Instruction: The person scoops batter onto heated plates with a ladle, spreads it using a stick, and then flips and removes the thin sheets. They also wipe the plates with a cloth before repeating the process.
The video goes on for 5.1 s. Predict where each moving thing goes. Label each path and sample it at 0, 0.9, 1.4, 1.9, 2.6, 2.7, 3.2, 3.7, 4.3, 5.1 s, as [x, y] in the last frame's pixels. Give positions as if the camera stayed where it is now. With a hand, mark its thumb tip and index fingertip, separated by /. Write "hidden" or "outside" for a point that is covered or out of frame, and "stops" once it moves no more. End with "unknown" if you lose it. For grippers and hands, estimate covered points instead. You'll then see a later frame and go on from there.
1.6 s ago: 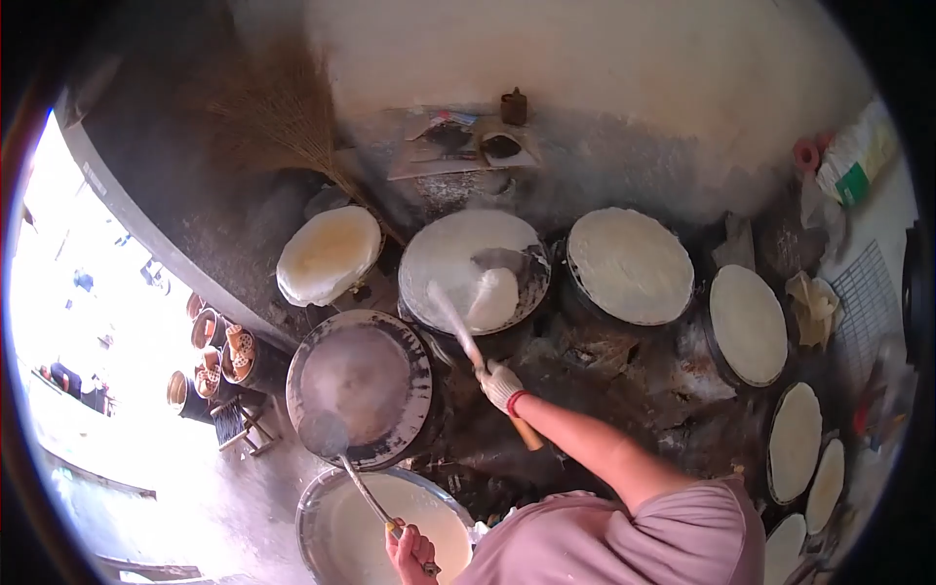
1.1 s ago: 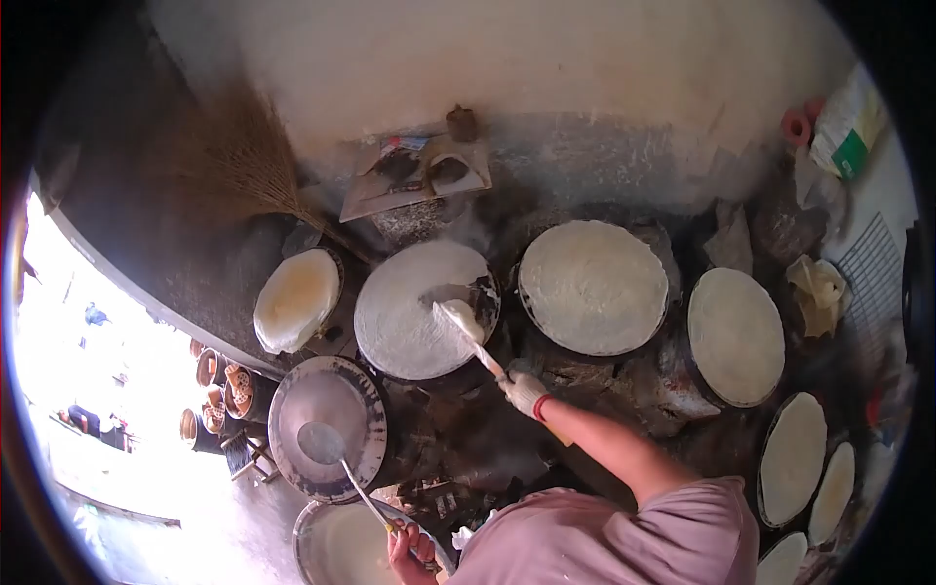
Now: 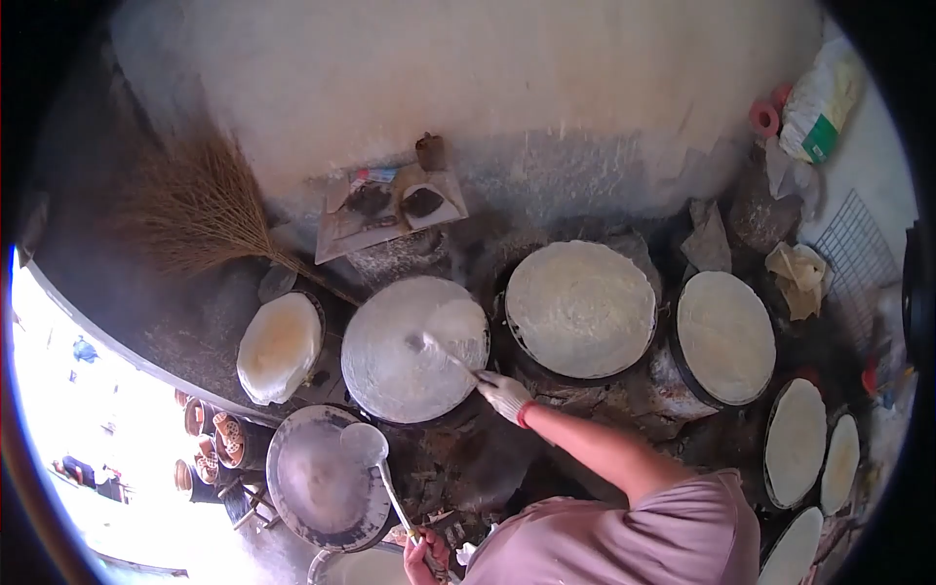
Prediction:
long-handled metal ladle: [392, 494] [427, 459] [412, 450] [399, 405] [440, 423] [454, 393] [479, 357] [469, 364] [451, 413] [407, 456]
flat wooden spreading stick: [471, 373] [470, 348] [461, 343] [465, 386] [528, 379] [533, 377] [531, 368] [534, 379] [524, 390] [531, 365]
left hand: [424, 537]/[426, 539] [452, 502]/[456, 505] [432, 482]/[435, 488] [416, 434]/[419, 443] [450, 456]/[449, 466] [467, 429]/[465, 439] [499, 377]/[497, 385] [483, 383]/[479, 392] [452, 449]/[461, 450] [417, 497]/[426, 492]
right hand: [479, 378]/[475, 366] [479, 353]/[479, 350] [472, 343]/[471, 346] [485, 394]/[483, 399] [536, 391]/[531, 392] [542, 390]/[538, 391] [540, 380]/[537, 376] [550, 392]/[547, 396] [536, 393]/[536, 400] [539, 377]/[539, 385]

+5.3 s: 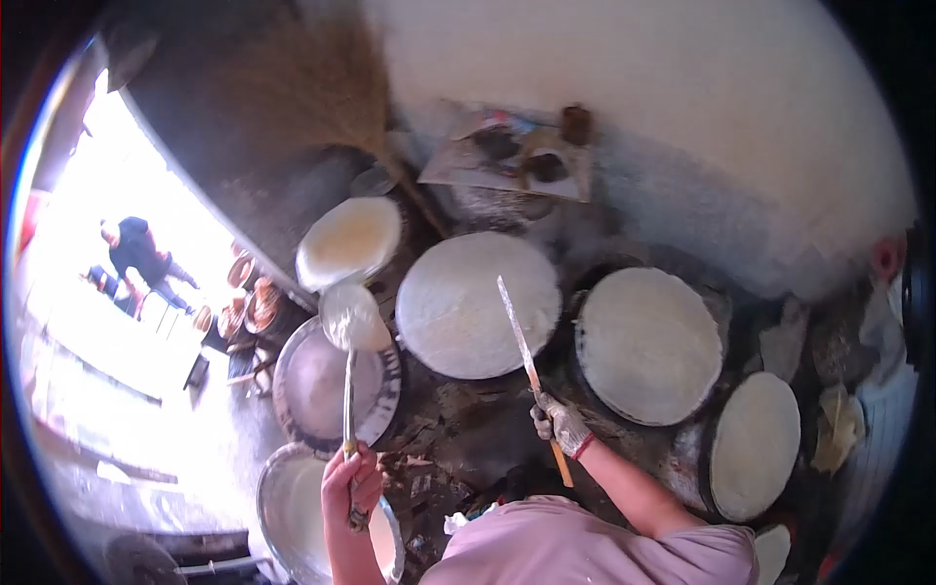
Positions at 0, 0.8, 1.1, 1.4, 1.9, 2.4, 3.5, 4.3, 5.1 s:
long-handled metal ladle: [350, 395] [312, 365] [300, 380] [291, 388] [274, 420] [244, 446] [305, 549] [323, 546] outside
flat wooden spreading stick: [534, 379] [372, 380] [353, 388] [360, 389] [338, 377] [319, 369] [314, 344] [357, 344] [356, 486]
left hand: [352, 455]/[362, 450] [317, 402]/[314, 396] [303, 414]/[300, 406] [297, 432]/[286, 412] [280, 464]/[270, 443] [268, 477]/[269, 478] [335, 555]/[333, 553] [355, 560]/[353, 556] outside
right hand: [541, 396]/[537, 404] [376, 390]/[382, 385] [357, 400]/[369, 395] [360, 392]/[362, 383] [337, 384]/[340, 377] [332, 370]/[332, 365] [332, 340]/[336, 346] [362, 352]/[363, 354] [347, 490]/[357, 491]

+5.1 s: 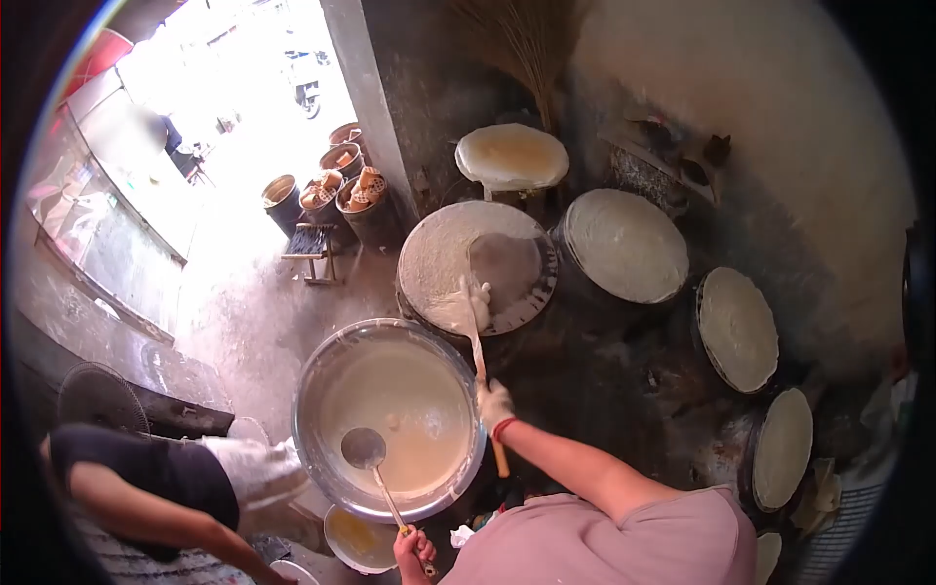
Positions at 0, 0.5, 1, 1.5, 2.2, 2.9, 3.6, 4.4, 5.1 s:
long-handled metal ladle: [388, 494] [399, 490] [447, 453] [508, 401] [473, 383] [466, 382] [504, 372] [481, 327] [495, 399]
flat wooden spreading stick: [481, 373] [490, 381] [570, 340] [583, 320] [574, 283] [551, 301] [539, 265] [574, 337] [592, 374]
left hand: [413, 529]/[413, 528] [421, 525]/[420, 526] [470, 487]/[471, 489] [529, 436]/[539, 444] [495, 431]/[496, 428] [485, 426]/[484, 426] [525, 410]/[524, 411] [513, 355]/[506, 361] [503, 434]/[499, 442]
right hand: [474, 373]/[475, 380] [491, 372]/[492, 379] [569, 349]/[567, 360] [592, 322]/[589, 325] [571, 289]/[571, 281] [556, 304]/[554, 300] [551, 266]/[543, 261] [563, 328]/[557, 329] [590, 391]/[588, 384]

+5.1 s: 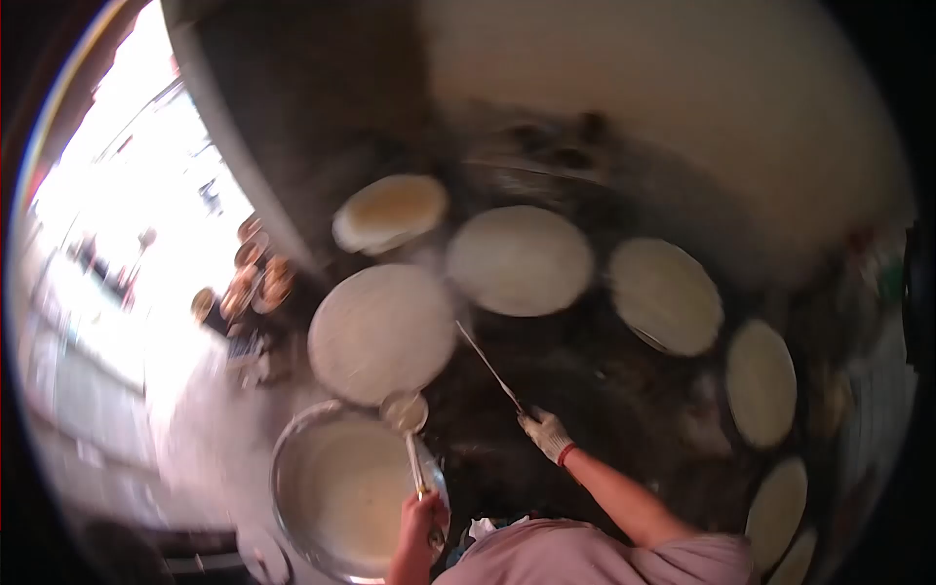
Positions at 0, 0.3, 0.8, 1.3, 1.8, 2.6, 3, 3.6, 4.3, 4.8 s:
long-handled metal ladle: [415, 461] [540, 485] [717, 521] [706, 519] [698, 538] [685, 572] [683, 562] [658, 544] [649, 540] [704, 574]
flat wooden spreading stick: [515, 402] [667, 462] [776, 576] [793, 557] outside hidden hidden hidden hidden hidden
thin round pancake sheet: [777, 515] [777, 515] [777, 515] [780, 516] [784, 533] outside outside outside hidden hidden
left hand: [435, 489]/[434, 497] [547, 495]/[542, 506] [695, 537]/[693, 548] [686, 532]/[682, 544] [680, 547]/[673, 561] [668, 574]/[665, 584] [666, 567]/[661, 574] [639, 549]/[633, 560] [629, 546]/[621, 555] outside
right hand: [518, 420]/[516, 411] [655, 487]/[650, 489] [771, 575]/[762, 579] [787, 557]/[782, 558] [770, 577]/[767, 575] outside outside unknown

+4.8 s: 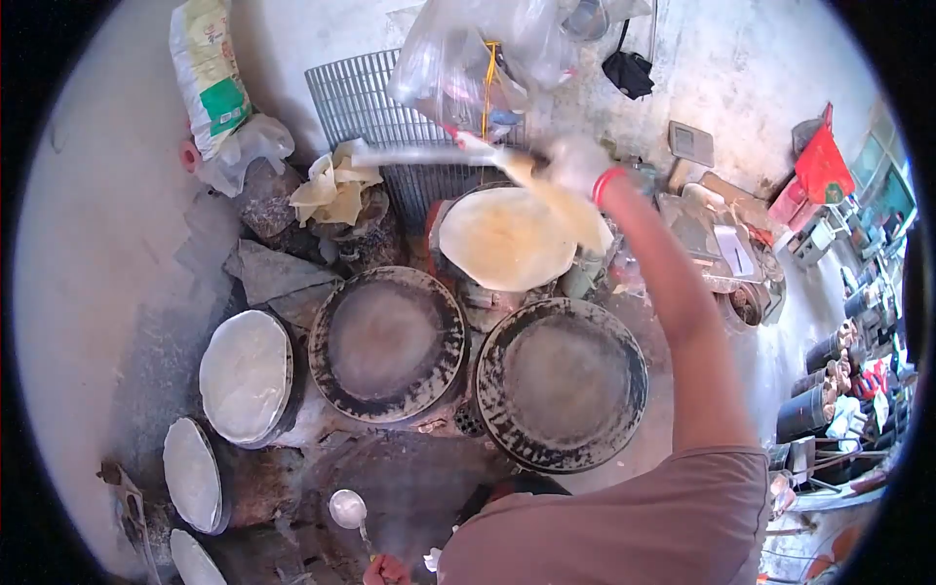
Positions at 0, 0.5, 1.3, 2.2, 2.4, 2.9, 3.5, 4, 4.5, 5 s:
long-handled metal ladle: [364, 538] [370, 522] outside outside outside outside hidden hidden outside [549, 493]
flat wooden spreading stick: [475, 155] [477, 264] outside outside outside outside hidden outside outside [608, 479]
thin round pancake sheet: [556, 202] [509, 232] stops
thin round pancake sheet: [559, 206] [509, 233] hidden hidden hidden hidden hidden hidden hidden hidden
left hand: [378, 557]/[385, 573] [390, 554]/[403, 562] outside outside outside outside unknown
right hand: [540, 177]/[541, 166] [492, 264]/[494, 264] outside outside outside outside unknown

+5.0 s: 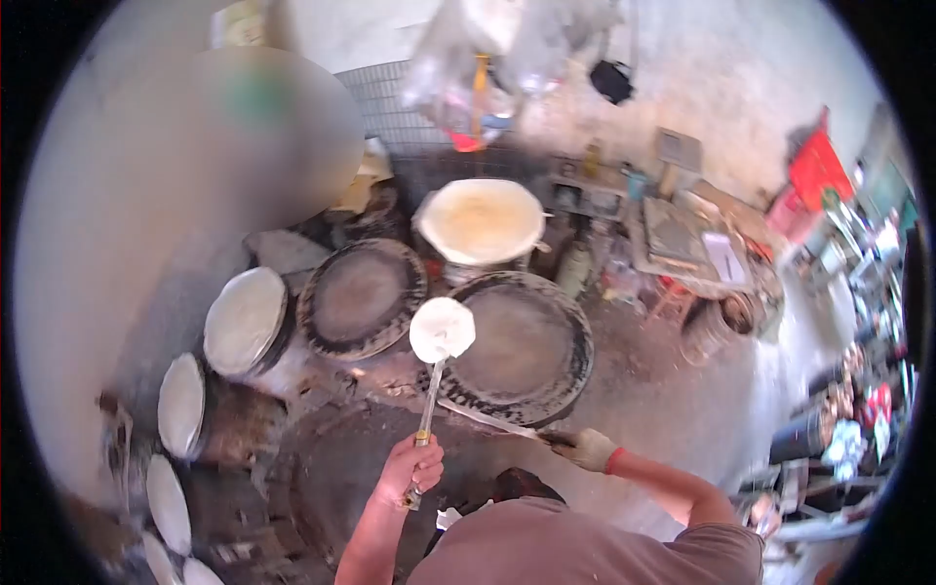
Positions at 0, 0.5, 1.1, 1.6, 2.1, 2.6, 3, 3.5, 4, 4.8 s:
long-handled metal ladle: [431, 395] [531, 353] [487, 316] [462, 313] [408, 336] [410, 345] [379, 333] [386, 382] [447, 428] [366, 431]
flat wooden spreading stick: [526, 431] [596, 391] [567, 393] [520, 366] [518, 358] [552, 335] [530, 329] [517, 356] [543, 357] [535, 458]
left hand: [433, 446]/[428, 450] [514, 396]/[508, 388] [461, 348]/[462, 338] [427, 347]/[433, 326] [370, 378]/[378, 354] [384, 389]/[383, 374] [391, 384]/[393, 380] [410, 434]/[407, 433] [450, 487]/[438, 477] [382, 491]/[378, 482]
right hand: [556, 447]/[548, 432] [590, 416]/[592, 407] [552, 401]/[556, 399] [524, 370]/[527, 367] [526, 370]/[526, 367] [541, 352]/[543, 348] [531, 342]/[529, 338] [541, 350]/[536, 352] [557, 353]/[553, 354] [523, 446]/[518, 438]

